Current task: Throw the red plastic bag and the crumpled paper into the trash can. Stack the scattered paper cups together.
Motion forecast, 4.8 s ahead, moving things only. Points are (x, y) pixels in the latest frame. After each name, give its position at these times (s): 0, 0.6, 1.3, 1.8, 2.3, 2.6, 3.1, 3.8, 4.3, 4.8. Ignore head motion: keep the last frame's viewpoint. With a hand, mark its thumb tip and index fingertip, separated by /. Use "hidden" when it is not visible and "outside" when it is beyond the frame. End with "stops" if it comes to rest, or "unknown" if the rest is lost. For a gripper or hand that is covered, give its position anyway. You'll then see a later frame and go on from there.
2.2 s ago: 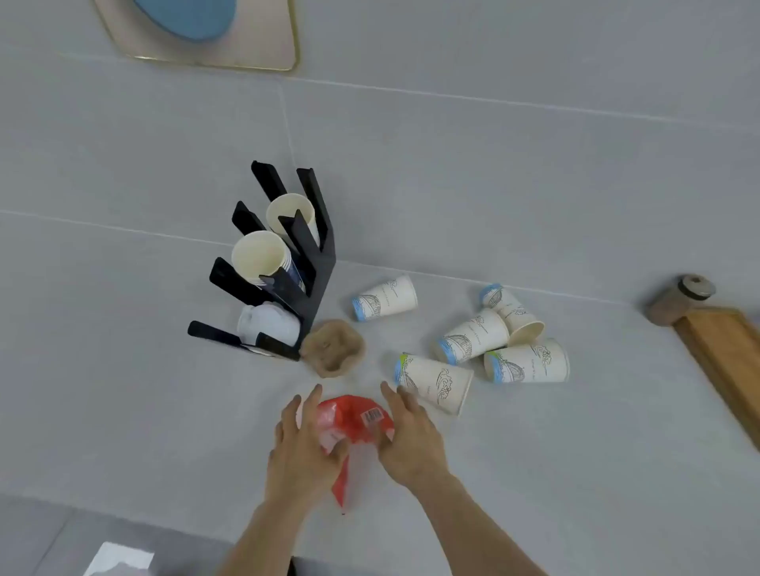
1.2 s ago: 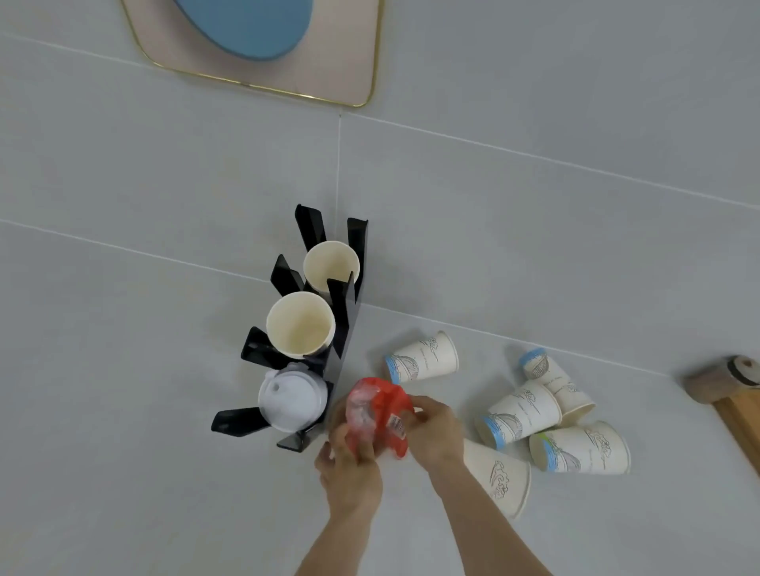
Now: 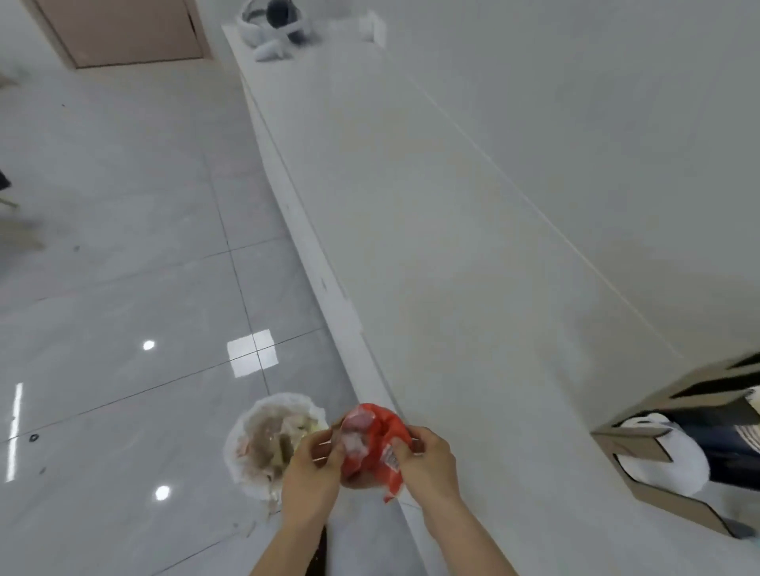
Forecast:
red plastic bag: (373, 444) (253, 396) (223, 411) hidden hidden hidden hidden hidden hidden hidden
crumpled brown paper: (360, 477) (219, 411) (210, 441) hidden hidden hidden hidden hidden hidden hidden
left hand: (344, 444)/(338, 434) (217, 412)/(203, 412) (231, 354)/(205, 323) (391, 306)/(377, 241) outside outside outside outside outside outside
right hand: (394, 443)/(391, 437) (269, 403)/(302, 394) (269, 364)/(309, 328) (424, 326)/(474, 282) outside outside outside outside outside outside

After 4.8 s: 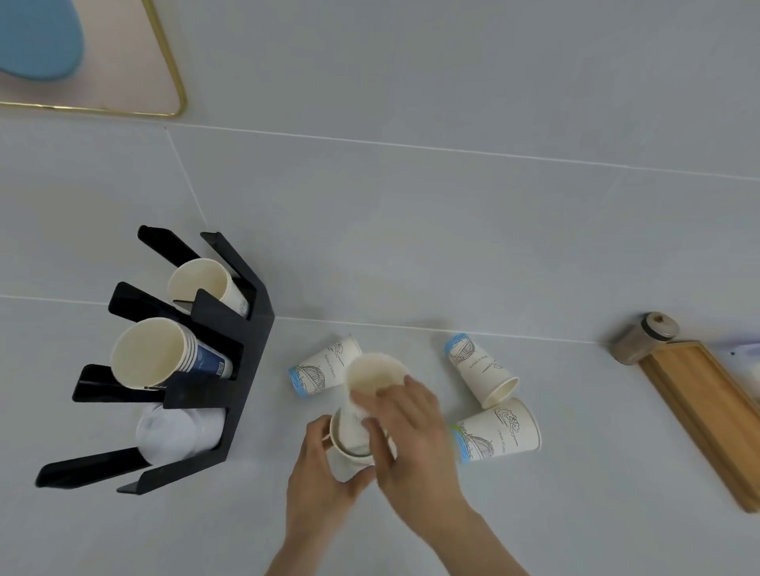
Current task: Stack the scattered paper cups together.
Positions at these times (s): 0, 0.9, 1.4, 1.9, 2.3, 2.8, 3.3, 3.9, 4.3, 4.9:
white paper cup with blue base: (350, 442) (375, 452) (373, 453) (374, 451) (375, 451) (376, 448) (370, 447) (335, 436) (334, 437) (344, 431)
white paper cup with blue base: (372, 394) (379, 425) hidden hidden hidden hidden hidden hidden hidden hidden
white paper cup with blue base: (498, 432) (491, 429) (416, 388) (379, 426) (381, 422) (381, 420) hidden hidden hidden hidden
white paper cup with blue base: (481, 369) (481, 369) (481, 369) (481, 369) (481, 367) (435, 353) (374, 416) (336, 406) (333, 404) hidden
white paper cup with blue base: (324, 367) (324, 367) (324, 367) (324, 367) (324, 367) (324, 367) (324, 367) (324, 367) (330, 368) (378, 351)
left hand: (382, 473)/(343, 423) (400, 457)/(362, 390) (403, 462)/(362, 393) (399, 458)/(367, 386) (399, 452)/(368, 386) (400, 449)/(367, 384) (401, 457)/(350, 375) (356, 434)/(319, 373) (354, 434)/(317, 372) (367, 433)/(324, 370)
right hand: (376, 421)/(356, 399) (513, 424)/(521, 433) (429, 400)/(437, 393) (386, 444)/(403, 399) (487, 388)/(501, 389) (481, 357)/(469, 351) (398, 415)/(404, 377) (387, 377)/(388, 369) (362, 381)/(359, 383) (401, 371)/(398, 361)

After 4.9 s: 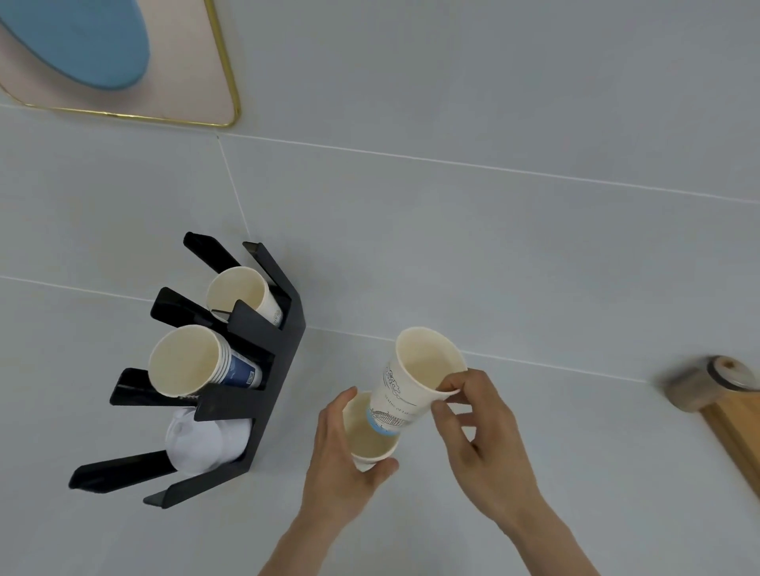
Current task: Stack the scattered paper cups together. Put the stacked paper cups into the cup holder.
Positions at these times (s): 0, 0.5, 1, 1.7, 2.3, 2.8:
white paper cup with blue base: (369, 456) (371, 464) (369, 462) (310, 359) (177, 268) hidden
white paper cup with blue base: (414, 380) (388, 410) (368, 428) (309, 307) (166, 214) (206, 281)
left hand: (396, 464)/(354, 391) (400, 477)/(355, 396) (345, 432)/(344, 419) (285, 302)/(275, 296) (135, 202)/(138, 202) (194, 285)/(191, 276)
right hand: (439, 406)/(437, 396) (409, 444)/(405, 412) (402, 429)/(394, 410) (367, 303)/(360, 294) (226, 220)/(233, 216) (252, 286)/(258, 282)

